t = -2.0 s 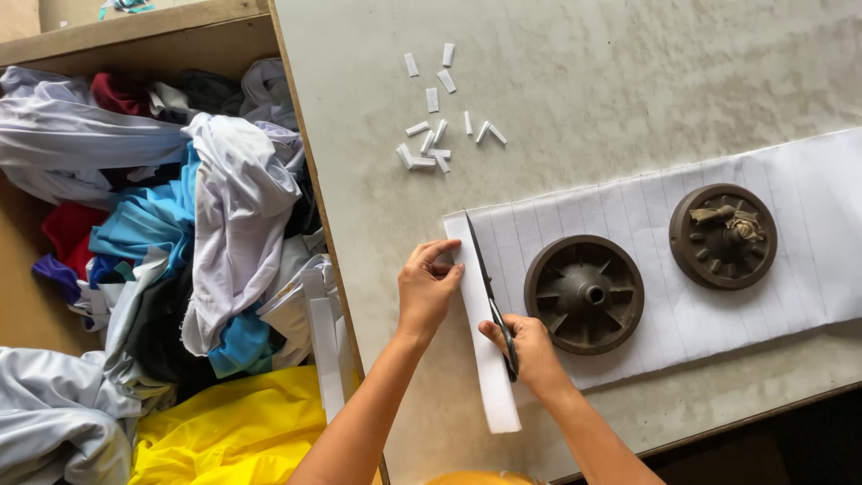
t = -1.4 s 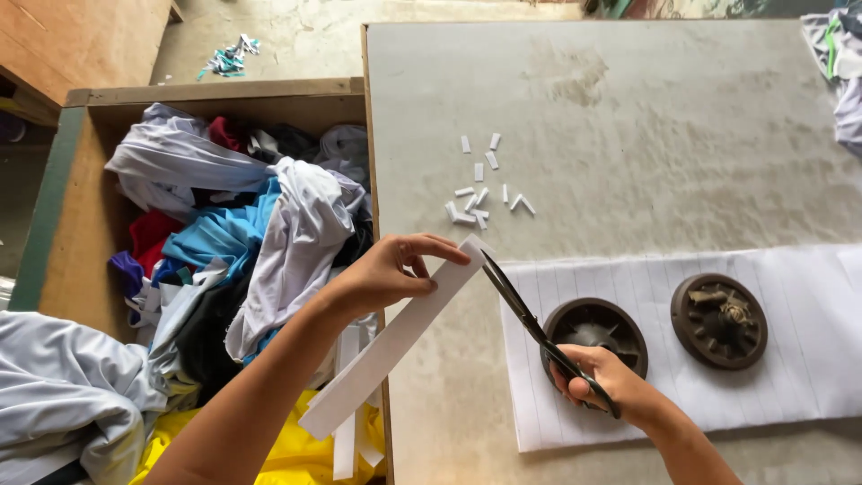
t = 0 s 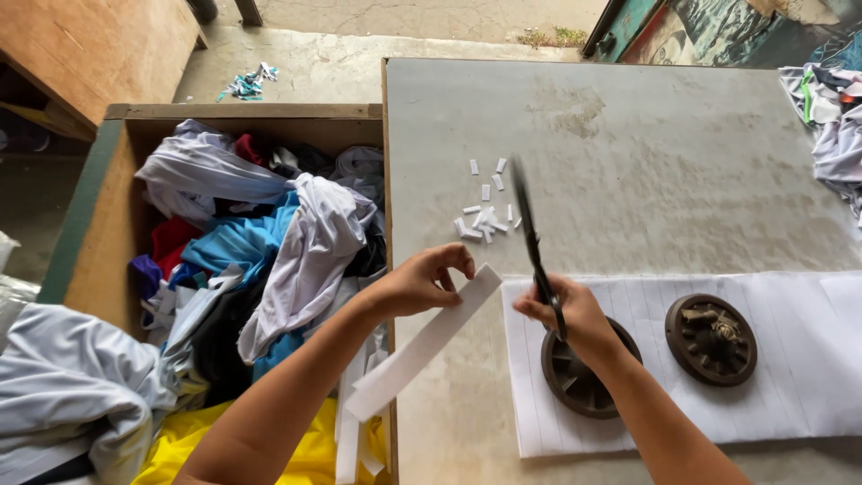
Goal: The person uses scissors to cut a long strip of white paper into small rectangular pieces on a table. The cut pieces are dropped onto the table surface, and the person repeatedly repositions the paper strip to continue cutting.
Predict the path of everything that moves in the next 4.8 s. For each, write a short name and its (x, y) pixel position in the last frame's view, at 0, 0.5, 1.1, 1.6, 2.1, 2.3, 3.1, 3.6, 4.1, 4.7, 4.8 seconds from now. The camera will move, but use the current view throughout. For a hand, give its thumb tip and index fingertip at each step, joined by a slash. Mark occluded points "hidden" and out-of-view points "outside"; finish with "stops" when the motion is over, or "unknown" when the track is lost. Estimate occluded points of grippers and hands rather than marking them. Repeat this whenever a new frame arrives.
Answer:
black scissors: (536, 256) (609, 196) (543, 476) outside (481, 472) (513, 476) outside outside outside outside outside
white paper strip: (424, 344) (483, 369) (439, 323) (451, 348) (383, 319) (354, 384) (362, 392) stops
left hand: (457, 300)/(473, 277) (425, 461)/(436, 448) (360, 460)/(396, 427) outside/(409, 459) (339, 448)/(361, 407) (337, 467)/(357, 425) (478, 248)/(484, 228) (544, 392)/(550, 358) (567, 396)/(577, 335) (532, 443)/(511, 427) (539, 437)/(511, 419)
right hand: (514, 306)/(531, 306) (549, 283)/(572, 274) outside outside outside outside outside outside outside outside outside

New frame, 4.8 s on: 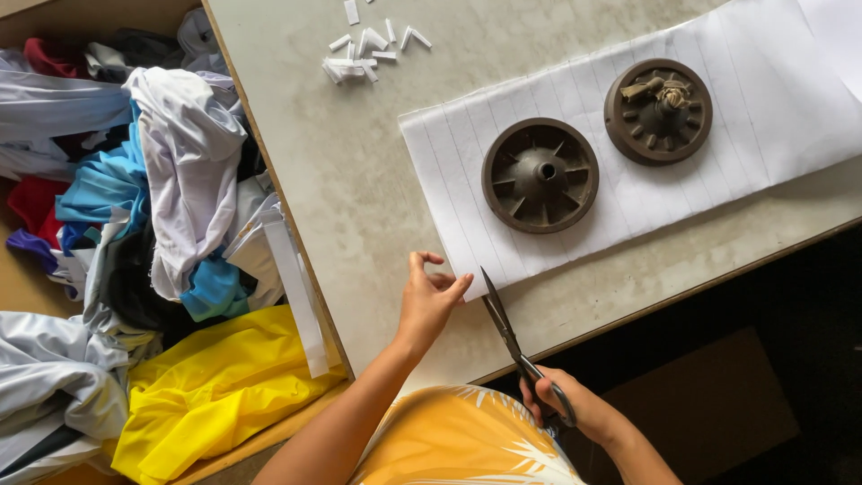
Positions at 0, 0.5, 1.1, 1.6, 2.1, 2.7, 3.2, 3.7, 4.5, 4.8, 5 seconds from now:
black scissors: (519, 354) (510, 351) (508, 349) (509, 350) (508, 347) (503, 333) (502, 331) (496, 307) (488, 288) (485, 275) (482, 269)
left hand: (469, 276)/(441, 268) (473, 287)/(452, 283) (472, 287)/(456, 284) (472, 290)/(466, 277) (471, 288)/(464, 266) (472, 288)/(465, 267) (461, 273)/(461, 257) (461, 272)/(462, 257) (445, 232)/(445, 219) stops
right hand: (542, 382)/(531, 401) (513, 384)/(521, 397) (507, 373)/(519, 394) (510, 383)/(521, 394) (510, 377)/(518, 395) (502, 362)/(518, 385) (501, 362)/(518, 385) (492, 335)/(512, 361) (483, 313)/(506, 339) (478, 300)/(502, 327) (474, 290)/(486, 313)

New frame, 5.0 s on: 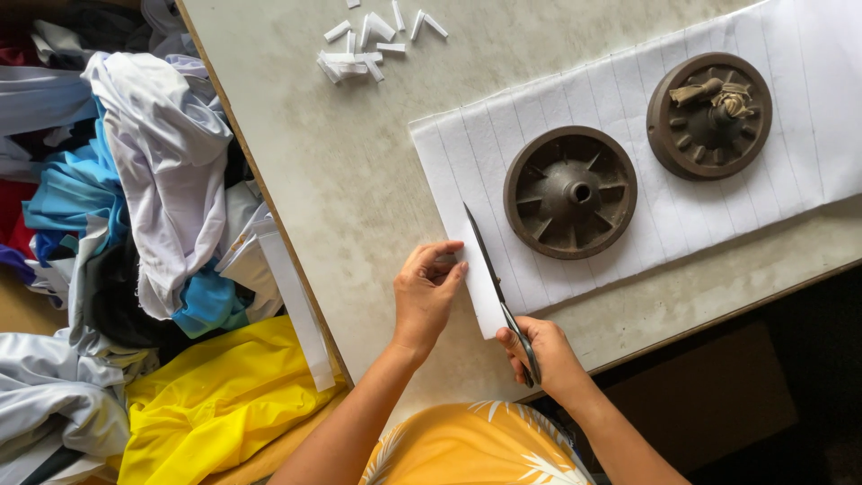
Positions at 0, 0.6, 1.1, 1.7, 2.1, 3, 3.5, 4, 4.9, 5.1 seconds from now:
black scissors: (502, 302) (499, 293) (494, 281) (490, 267) (486, 254) (472, 212) (480, 208) (452, 172) (456, 144) (456, 137)
white paper strip: (455, 233) (455, 233) (455, 231) (456, 232) (458, 231) (458, 228) (402, 223) (210, 252) (230, 211) (240, 226)
left hand: (464, 265)/(464, 249) (447, 219)/(446, 200) (448, 218)/(446, 199) (435, 178)/(431, 153) (435, 179)/(430, 152) (436, 177)/(431, 148) (403, 172)/(402, 123) (299, 159)/(341, 123) (308, 133)/(349, 94) (314, 141)/(348, 101)
right hand: (495, 328)/(506, 348) (491, 321)/(506, 347) (485, 307)/(505, 333) (480, 294)/(497, 322) (476, 279)/(498, 310) (461, 231)/(484, 264) (476, 244)/(499, 268) (483, 223)/(517, 216) (468, 192)/(510, 192) (467, 185)/(490, 194)

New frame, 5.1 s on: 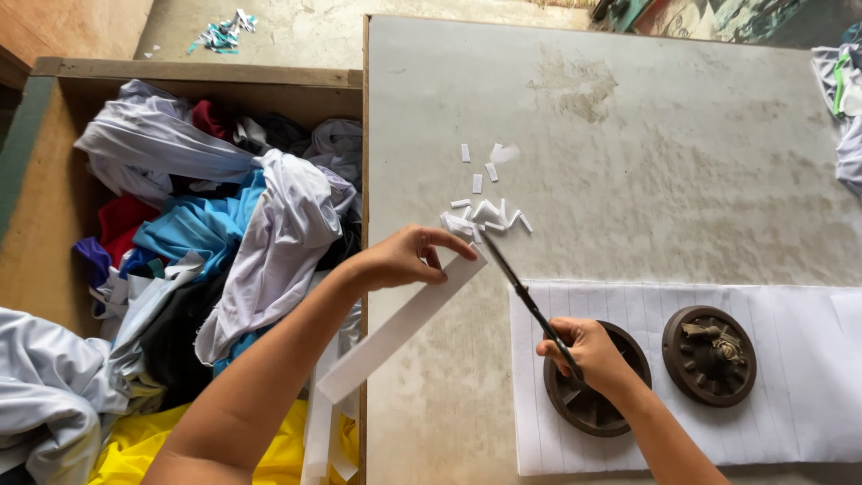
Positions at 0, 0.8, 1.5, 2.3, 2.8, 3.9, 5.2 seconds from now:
black scissors: (532, 306) (696, 223) outside (452, 465) (531, 455) (577, 328) outside
white paper strip: (401, 325) (485, 425) (441, 382) (398, 322) (337, 378) (331, 405) (331, 405)
round ribbed metal weight: (597, 380) (597, 380) (597, 380) (597, 380) (597, 380) (596, 377) (637, 398)
left hand: (441, 277)/(476, 261) outside outside (317, 483)/(340, 437) outside/(331, 453) (524, 452)/(528, 370) (516, 449)/(530, 420)
right hand: (533, 345)/(545, 356) (583, 312)/(614, 316) outside outside outside (574, 373)/(604, 360) outside

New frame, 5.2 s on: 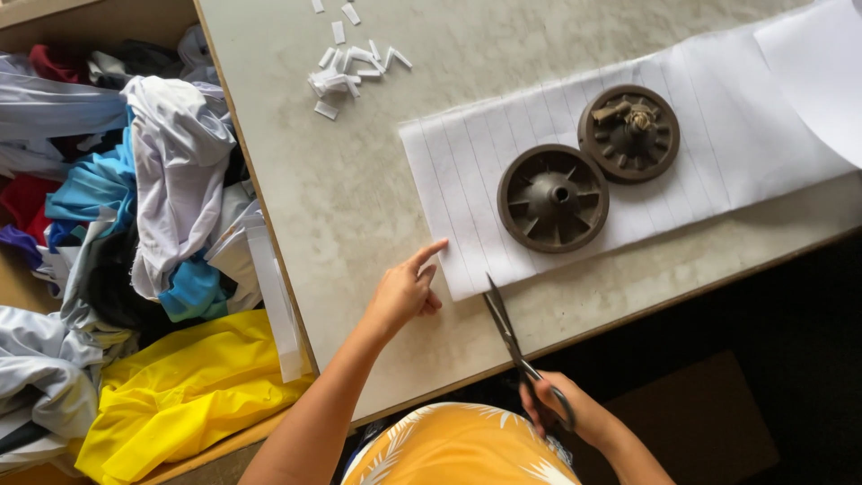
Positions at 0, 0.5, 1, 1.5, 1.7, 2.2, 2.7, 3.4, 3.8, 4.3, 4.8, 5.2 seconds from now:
black scissors: (517, 356) (496, 349) (496, 348) (495, 347) (496, 346) (491, 335) (489, 325) (486, 316) (483, 307) (479, 292) (475, 277) (471, 264)
left hand: (428, 267)/(443, 243) (457, 292)/(447, 248) (458, 292)/(449, 251) (457, 292)/(448, 251) (459, 291)/(448, 250) (460, 291)/(448, 249) (461, 291)/(449, 249) (447, 257)/(447, 239) (447, 258)/(446, 240) (444, 237)/(440, 219) (434, 222)/(434, 204) (435, 222)/(435, 204)
right hand: (545, 384)/(528, 406) (503, 376)/(508, 403) (497, 373)/(509, 403) (493, 376)/(512, 401) (493, 376)/(512, 402) (487, 358)/(504, 387) (483, 346)/(503, 376) (481, 339)/(502, 368) (476, 328)/(497, 356) (471, 311)/(492, 341) (465, 296)/(485, 326) (462, 281)/(483, 314)

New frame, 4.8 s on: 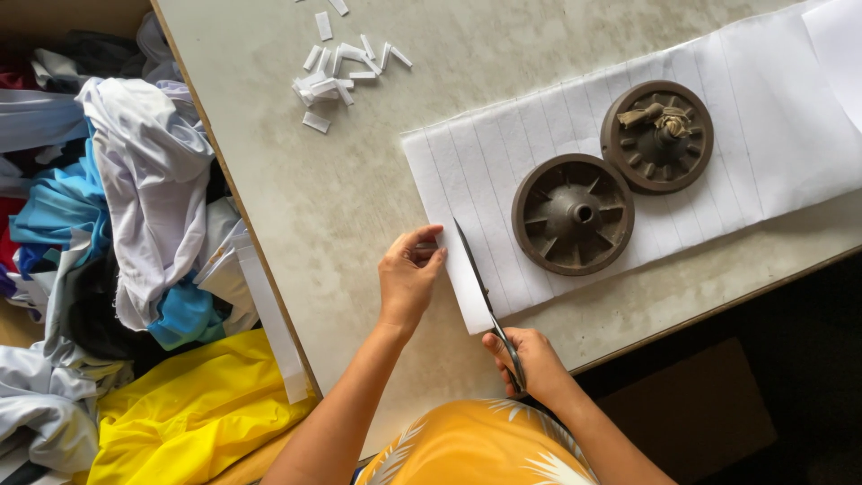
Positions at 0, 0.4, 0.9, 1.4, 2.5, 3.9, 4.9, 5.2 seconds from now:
black scissors: (489, 309) (484, 295) (481, 286) (475, 267) (464, 230) (418, 166) (428, 162) (400, 85)
white paper strip: (447, 237) (444, 237) (444, 238) (448, 241) (451, 242) (246, 217) (267, 204) (282, 249)
left hand: (443, 251)/(442, 230) (444, 250)/(443, 230) (431, 215)/(426, 190) (432, 216)/(426, 189) (424, 186)/(420, 154) (256, 153)/(304, 113) (286, 147)/(316, 102) (302, 190)/(320, 140)
right hand: (479, 333)/(501, 362) (476, 315)/(499, 348) (473, 308)/(492, 346) (466, 286)/(483, 320) (455, 249)/(478, 283) (443, 206)/(474, 211) (438, 207)/(470, 211) (390, 169)/(406, 166)

